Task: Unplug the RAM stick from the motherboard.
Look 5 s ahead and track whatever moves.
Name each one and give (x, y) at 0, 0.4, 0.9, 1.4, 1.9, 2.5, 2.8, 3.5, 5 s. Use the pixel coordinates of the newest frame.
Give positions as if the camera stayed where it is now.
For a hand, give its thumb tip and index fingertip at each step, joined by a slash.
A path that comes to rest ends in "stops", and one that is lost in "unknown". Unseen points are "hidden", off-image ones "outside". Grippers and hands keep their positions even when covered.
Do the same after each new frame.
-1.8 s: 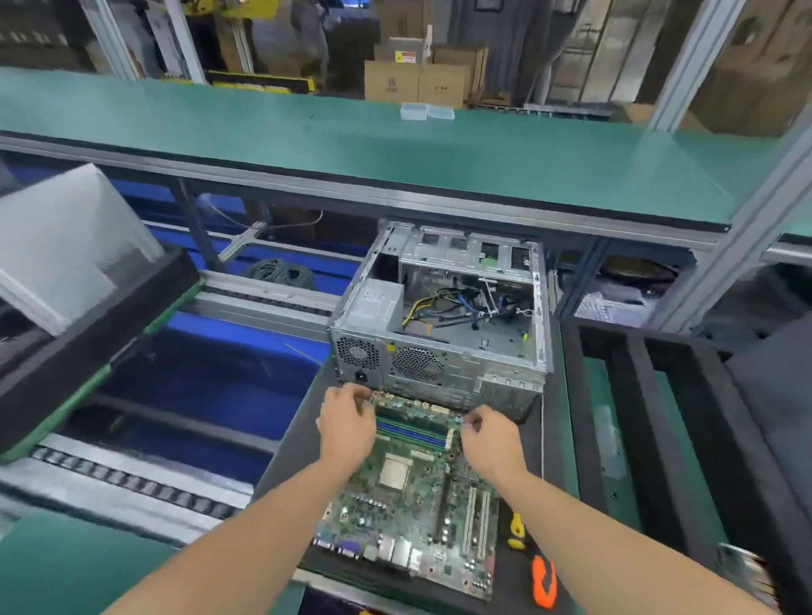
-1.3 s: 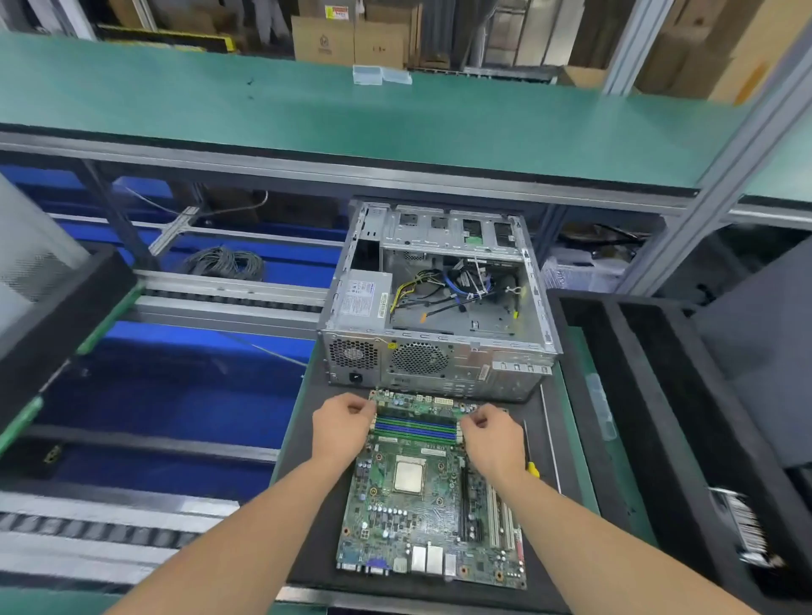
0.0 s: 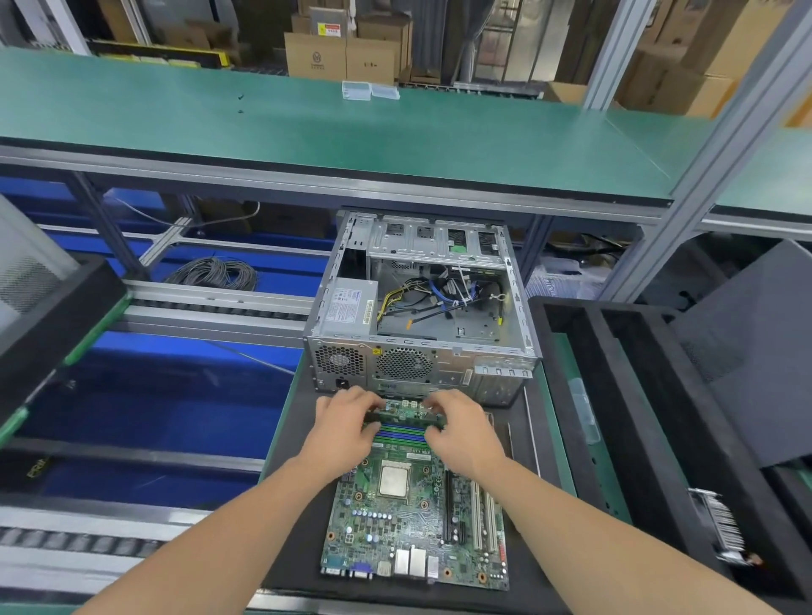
green RAM stick: (403, 420) (400, 403) (488, 376) (602, 385) (557, 384) (562, 375) (560, 384) stops
left hand: (376, 419)/(384, 406) (369, 394)/(382, 391) (491, 352)/(475, 332) (578, 388)/(589, 364) (548, 407)/(554, 374) (542, 408)/(553, 376) (447, 420)/(462, 408) (361, 427)/(356, 425) (389, 464)/(374, 421)
right hand: (430, 425)/(424, 408) (427, 400)/(427, 399) (503, 396)/(503, 401) (629, 405)/(631, 403) (575, 397)/(577, 394) (567, 394)/(566, 399) (504, 416)/(502, 421) (439, 427)/(453, 442) (406, 475)/(415, 473)

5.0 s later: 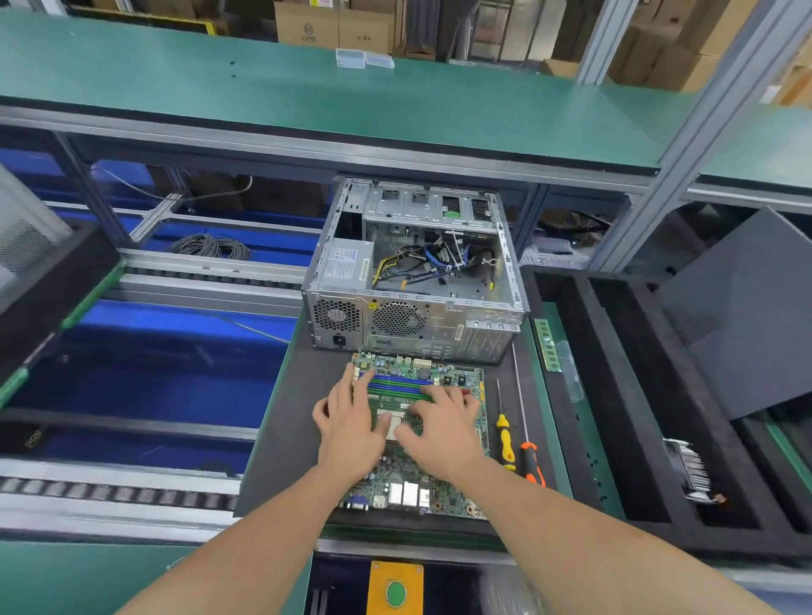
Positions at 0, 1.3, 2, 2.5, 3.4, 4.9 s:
left hand: (385, 414)/(371, 375) (400, 419)/(365, 408) (397, 421)/(363, 417) (402, 415)/(363, 409) (401, 414)/(365, 414) (405, 422)/(373, 423)
right hand: (401, 420)/(409, 422) (410, 389)/(411, 401) stops

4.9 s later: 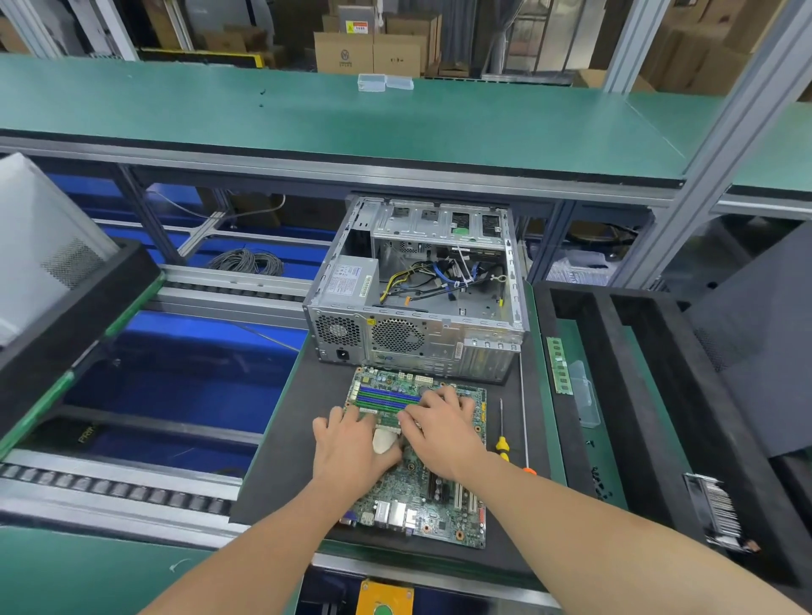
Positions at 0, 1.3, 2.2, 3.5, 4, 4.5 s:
square CPU chip: (384, 439) (385, 440) (401, 381) (572, 414) stops
left hand: (400, 440)/(370, 440) (369, 438)/(352, 441) (393, 367)/(389, 400) (552, 412)/(555, 404) (526, 393)/(541, 388) (376, 402)/(394, 401)
right hand: (406, 409)/(408, 425) (373, 460)/(391, 429) (406, 386)/(404, 388) (572, 430)/(581, 410) (551, 398)/(551, 389) (435, 402)/(435, 418)

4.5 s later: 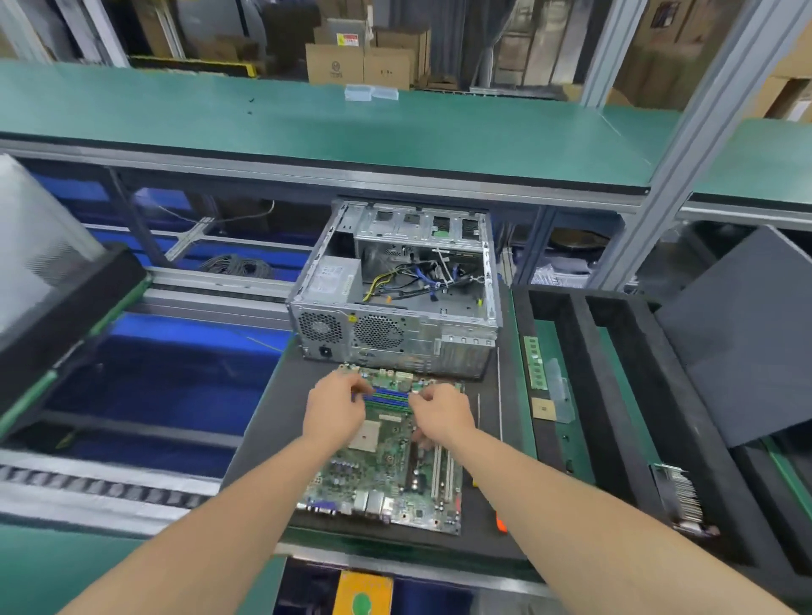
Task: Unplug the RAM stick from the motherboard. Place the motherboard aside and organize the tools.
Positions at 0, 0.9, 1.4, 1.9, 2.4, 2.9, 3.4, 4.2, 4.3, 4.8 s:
green motherboard: (384, 454) (384, 454) (384, 454) (384, 445) (390, 434) (411, 441) (566, 414) (692, 344) (677, 345) (640, 370)
left hand: (356, 396)/(374, 395) (362, 424)/(365, 418) (363, 426)/(364, 418) (342, 409)/(319, 395) (332, 413)/(324, 418) (353, 435)/(331, 428) (525, 399)/(485, 395) (662, 361)/(688, 327) (656, 359)/(691, 324) (646, 374)/(684, 344)
right hand: (414, 396)/(414, 412) (370, 450)/(395, 446) (371, 454)/(395, 448) (371, 528)/(378, 488) (384, 492)/(382, 467) (489, 445)/(498, 454) (666, 421)/(661, 405) (738, 315)/(749, 306) (720, 318)/(730, 307) (690, 344)/(708, 335)

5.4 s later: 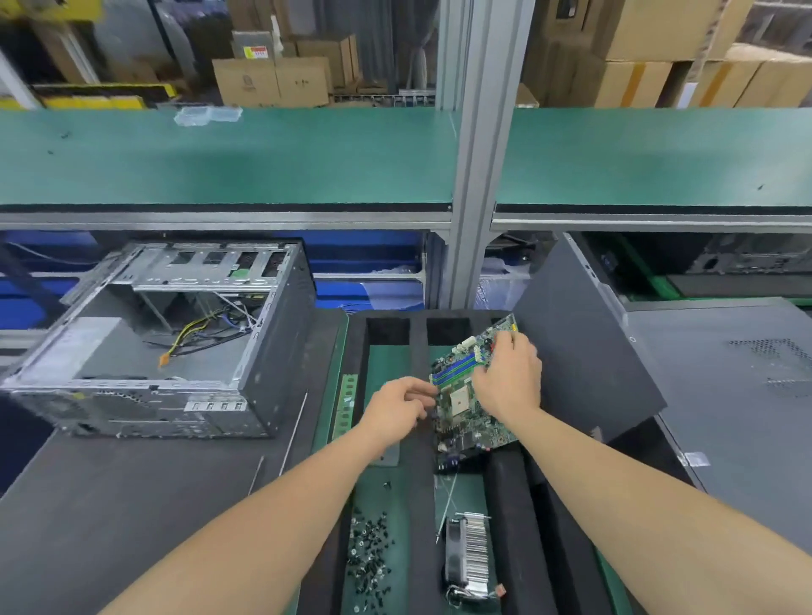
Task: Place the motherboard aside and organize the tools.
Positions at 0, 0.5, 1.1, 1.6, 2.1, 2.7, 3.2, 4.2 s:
long orange-handled screwdriver: (292, 437) (292, 437) (244, 556) outside outside outside hidden hidden
small yellow-handled screwdriver: (256, 474) (256, 474) (281, 503) outside outside outside hidden hidden
open metal computer case: (171, 340) (171, 340) (171, 340) (171, 340) (171, 340) (171, 340) (171, 340) (190, 334)
left hand: (412, 415)/(436, 398) (195, 504)/(208, 494) (219, 540)/(234, 529) outside outside outside outside (120, 388)/(115, 372)
right hand: (483, 366)/(496, 342) (259, 490)/(275, 491) (230, 548)/(236, 539) outside outside outside outside (131, 389)/(177, 394)

